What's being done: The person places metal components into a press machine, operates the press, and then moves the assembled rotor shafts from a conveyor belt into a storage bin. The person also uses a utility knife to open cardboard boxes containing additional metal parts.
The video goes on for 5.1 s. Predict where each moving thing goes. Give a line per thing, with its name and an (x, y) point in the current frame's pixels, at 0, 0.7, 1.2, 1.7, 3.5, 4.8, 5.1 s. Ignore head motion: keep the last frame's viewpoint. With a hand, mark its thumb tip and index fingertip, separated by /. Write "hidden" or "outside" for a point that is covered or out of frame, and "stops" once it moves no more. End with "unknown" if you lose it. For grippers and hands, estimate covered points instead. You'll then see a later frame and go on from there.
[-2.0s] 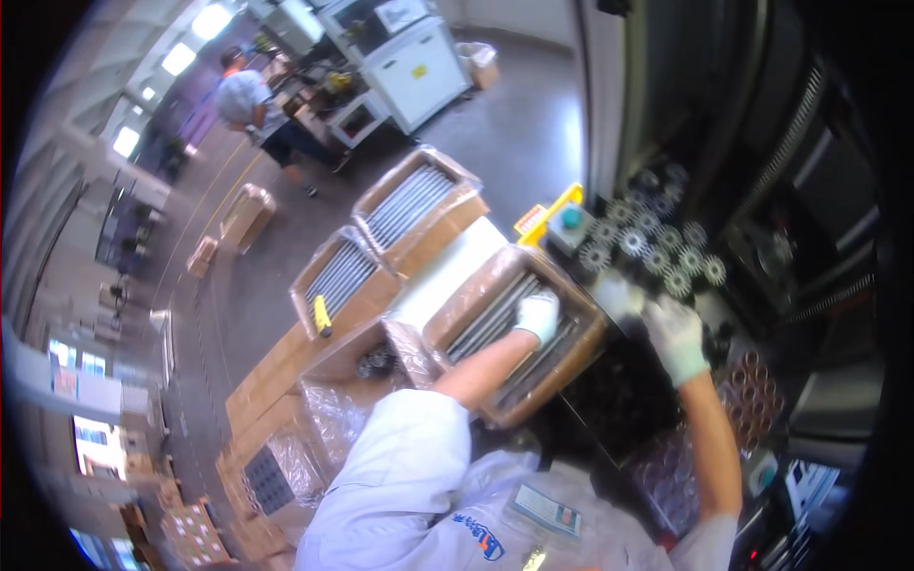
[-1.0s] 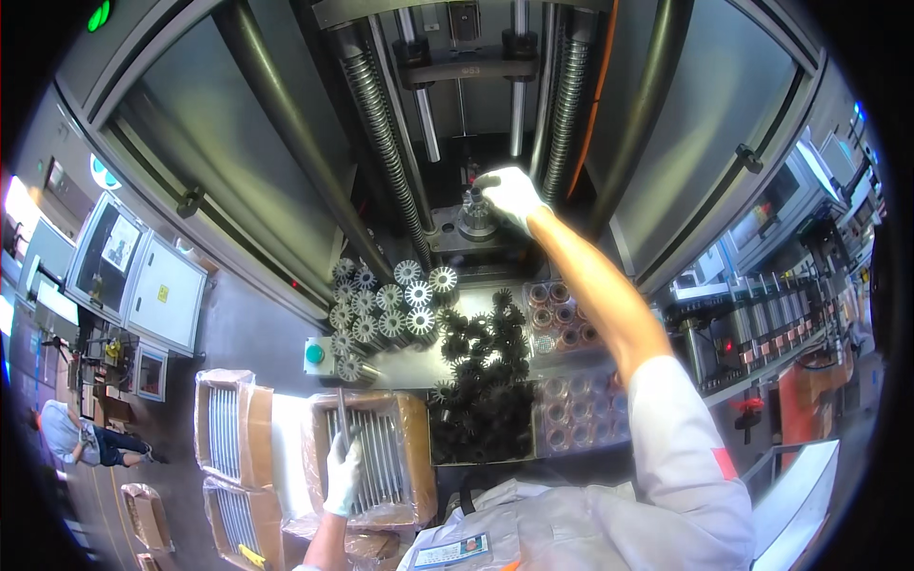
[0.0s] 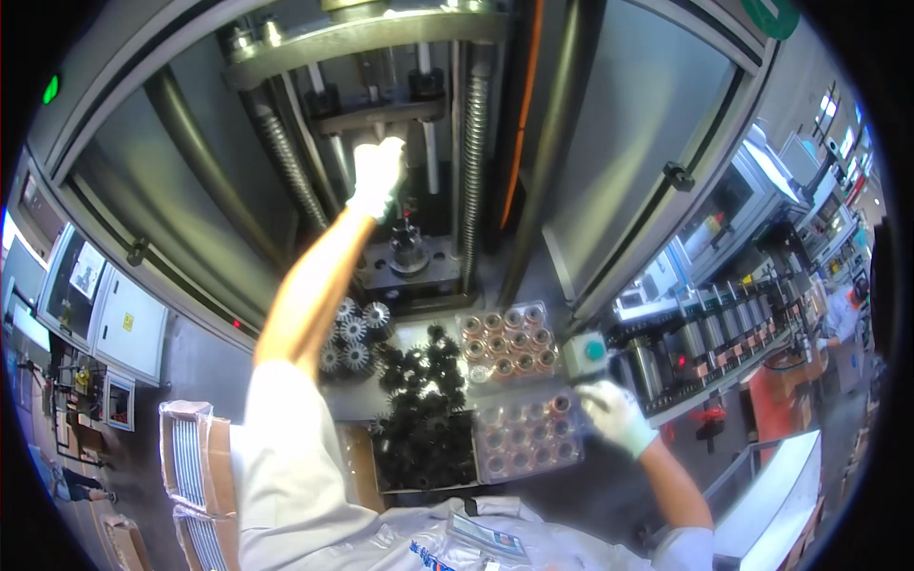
steel shaft: (380, 136) (385, 171) (385, 171) (385, 171) hidden hidden hidden
copper commutator ring: (561, 405) (561, 401) (566, 388) (554, 409) (633, 463) (742, 434) (706, 487)
clear plastic tray: (527, 435) (527, 435) (590, 448) (612, 460) hidden hidden hidden
red air gun with coiled hose: hidden (707, 417) (707, 417) (707, 417) (769, 430) (818, 390) (791, 424)
left hand: (400, 134)/(390, 164) (552, 419)/(557, 401) (564, 399)/(561, 388) (541, 417)/(535, 410) (614, 465)/(609, 461) (728, 445)/(718, 441) (694, 495)/(685, 492)
right hand: (586, 404)/(580, 392) (591, 356)/(587, 345) (577, 417)/(575, 403) (604, 480)/(603, 477) (764, 420)/(762, 414) (814, 391)/(812, 391) (786, 424)/(788, 417)

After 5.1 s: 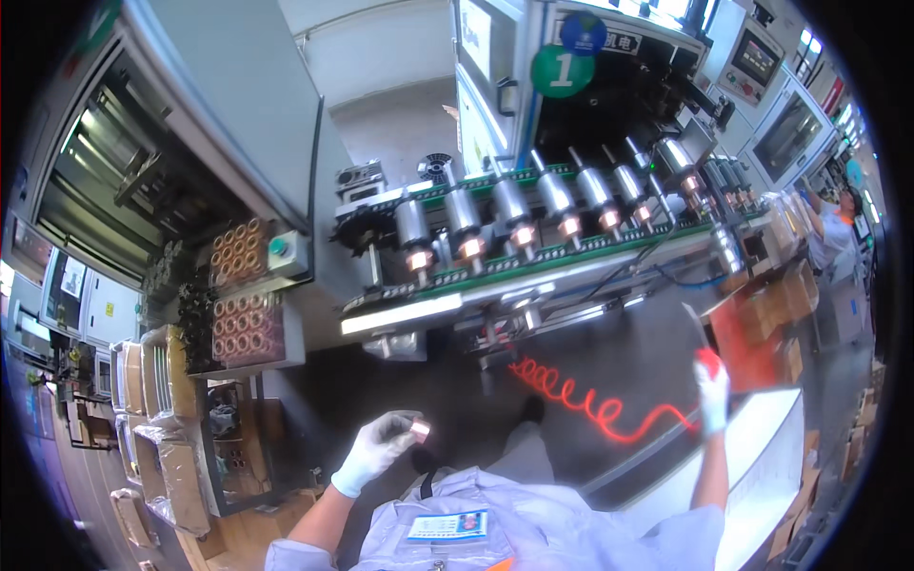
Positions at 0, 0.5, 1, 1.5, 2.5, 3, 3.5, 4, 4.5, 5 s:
copper commutator ring: (418, 430) (291, 416) (222, 374) (182, 365) (214, 207) (218, 211) (224, 208) (224, 208) hidden hidden
red air gun with coiled hose: (707, 363) (486, 324) hidden hidden hidden hidden hidden hidden hidden hidden
assembled rotor: hidden hidden (174, 212) (194, 191) (403, 240) (329, 254) (329, 254) (329, 254) (329, 254) hidden
black plastic toothed end cap: hidden hidden hidden hidden hidden hidden hidden (201, 302) (202, 295) (174, 196)
left hand: (416, 437)/(419, 430) (285, 424)/(293, 419) (214, 377)/(225, 372) (176, 366)/(182, 364) (213, 211)/(215, 207) (219, 224)/(216, 210) (134, 302)/(130, 282) (141, 327)/(143, 307) (159, 324)/(154, 309) (152, 326)/(145, 316)
right hand: (698, 362)/(705, 350) (485, 336)/(487, 314) (210, 265)/(216, 233) (195, 199)/(209, 177) (389, 246)/(426, 230) (314, 287)/(314, 261) (187, 205)/(197, 188) (198, 311)/(198, 303) (200, 296)/(199, 292) (177, 195)/(176, 186)

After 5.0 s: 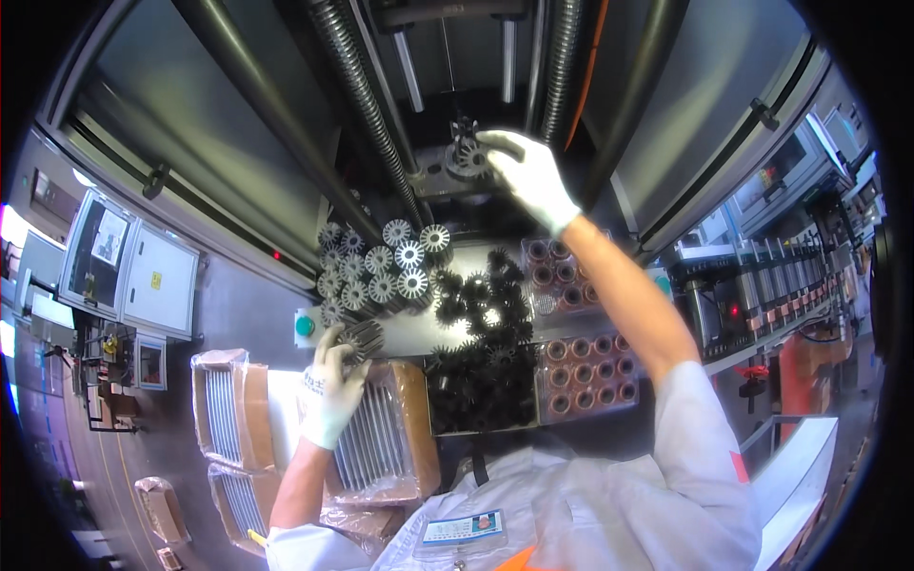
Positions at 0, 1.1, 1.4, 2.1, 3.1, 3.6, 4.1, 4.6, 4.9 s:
slotted steel rotor core: (358, 343) (451, 142) (470, 125) (469, 165) stops
black plastic toothed end cap: hidden hidden (475, 288) (493, 296) (471, 146) (465, 155) stops
steel shaft: hidden hidden hidden (372, 399) (376, 434) (399, 234) (428, 53) (456, 71) (456, 71)
left hand: (366, 368)/(351, 353) (455, 157)/(441, 140) (476, 136)/(465, 118) (384, 398)/(378, 385) (400, 452)/(397, 450) (423, 260)/(422, 252) (447, 48)/(449, 60) (601, 222)/(606, 197) (659, 300)/(659, 296)
right hand: (492, 157)/(478, 139) (483, 187)/(483, 166) (482, 312)/(476, 300) (506, 301)/(492, 288) (486, 141)/(476, 127) (495, 155)/(475, 139) (662, 348)/(658, 334) (674, 427)/(672, 416) (684, 434)/(683, 424)

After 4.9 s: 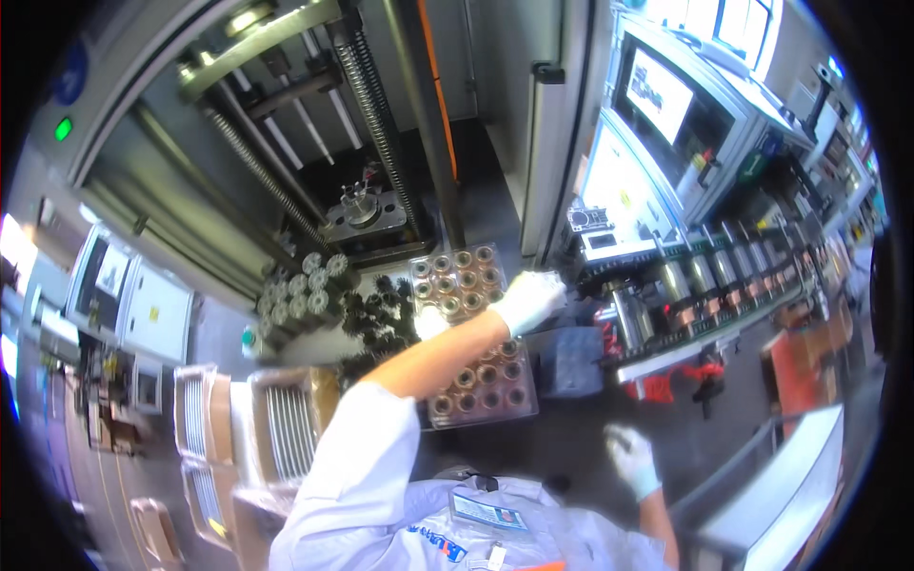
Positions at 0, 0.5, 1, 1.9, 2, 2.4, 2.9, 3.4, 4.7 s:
assembled rotor: hidden hidden hidden (796, 239) (796, 239) (796, 241) (813, 233) (829, 241) (851, 444)
assembled rotor: hidden hidden hidden (808, 235) (808, 235) (808, 235) (807, 235) (819, 235) (843, 445)
assembled rotor: hidden hidden hidden (812, 234) (812, 234) (812, 234) (813, 232) (821, 230) (841, 437)
assembled rotor: hidden hidden hidden (814, 232) (814, 232) (814, 234) (820, 232) (829, 237) (851, 421)
left hand: (552, 301)/(552, 297) (697, 338)/(702, 311) (805, 414)/(800, 388) (799, 231)/(781, 232) (795, 230)/(777, 234) (792, 234)/(786, 238) (813, 230)/(803, 232) (834, 242)/(822, 240) unknown
right hand: (611, 441)/(609, 430) (702, 472)/(701, 463) (778, 444)/(775, 442) (827, 238)/(820, 234) (820, 231)/(812, 231) (811, 226)/(808, 233) (819, 227)/(815, 232) (833, 243)/(823, 237) (855, 413)/(842, 429)

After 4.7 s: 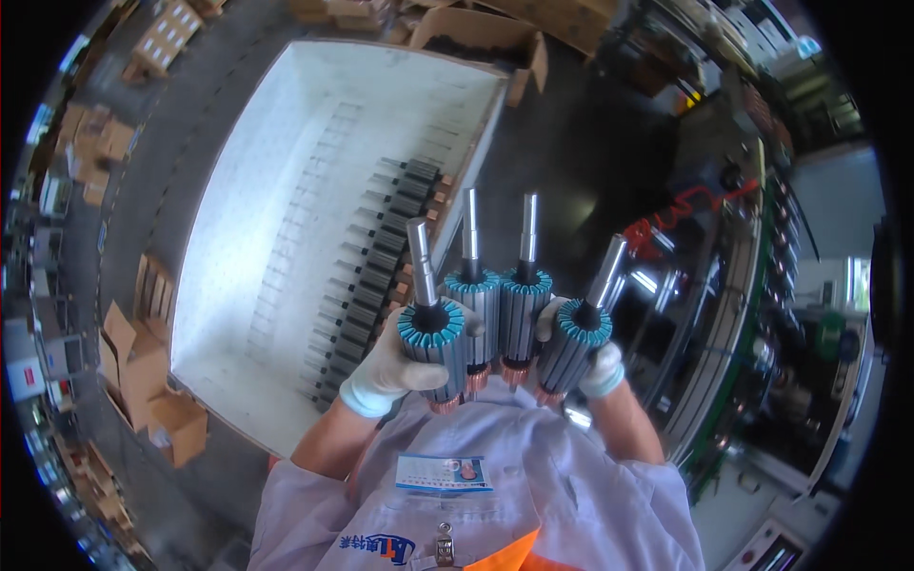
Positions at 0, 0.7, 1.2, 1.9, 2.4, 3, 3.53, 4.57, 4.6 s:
assembled rotor: (434, 347) (393, 176) (404, 170) (434, 159) (443, 139) (448, 143) hidden hidden hidden
assembled rotor: (474, 317) (409, 155) (408, 162) (427, 172) (433, 153) (433, 153) hidden hidden hidden
assembled rotor: (523, 314) (433, 127) (440, 148) (448, 145) hidden hidden hidden hidden hidden
assembled rotor: (574, 347) (465, 110) (443, 140) (454, 132) (456, 128) (452, 128) hidden hidden hidden
left hand: (442, 374)/(468, 323) (388, 171)/(391, 160) (407, 158)/(412, 159) (438, 146)/(435, 158) (448, 126)/(441, 147) (433, 159)/(413, 153) (401, 144)/(386, 147) (746, 92)/(749, 94) (746, 94)/(749, 96)
right hand: (605, 357)/(546, 325) (460, 97)/(435, 119) (427, 151)/(436, 149) (444, 138)/(447, 137) (455, 123)/(450, 121) (459, 122)/(445, 118) (530, 80)/(513, 73) (739, 97)/(742, 102) (741, 98)/(743, 104)

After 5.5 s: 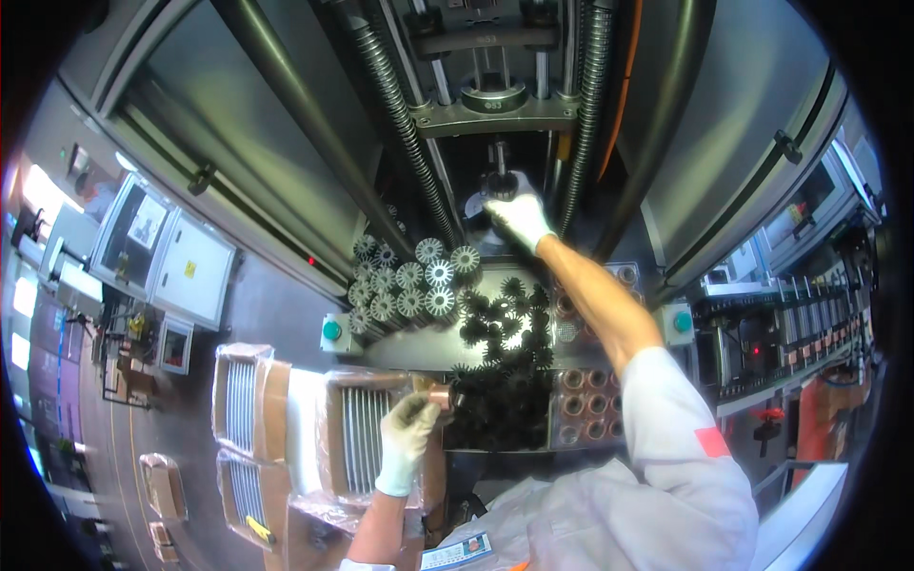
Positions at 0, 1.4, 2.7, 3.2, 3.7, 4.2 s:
copper commutator ring: (438, 397) (511, 220) hidden hidden hidden hidden
black plastic toothed end cap: hidden hidden (506, 339) (516, 178) (507, 180) (513, 193)
slotted steel rotor core: (363, 323) hidden (359, 320) (374, 340) (441, 268) (499, 164)
left hand: (437, 404)/(439, 400) (514, 243)/(507, 220) (369, 336)/(364, 315) (376, 361)/(359, 349) (444, 291)/(426, 275) (500, 185)/(491, 165)
right hand: (483, 199)/(501, 175) (763, 334)/(785, 314) (526, 344)/(520, 329) (530, 177)/(524, 159) (516, 179)/(511, 165) (548, 271)/(548, 248)

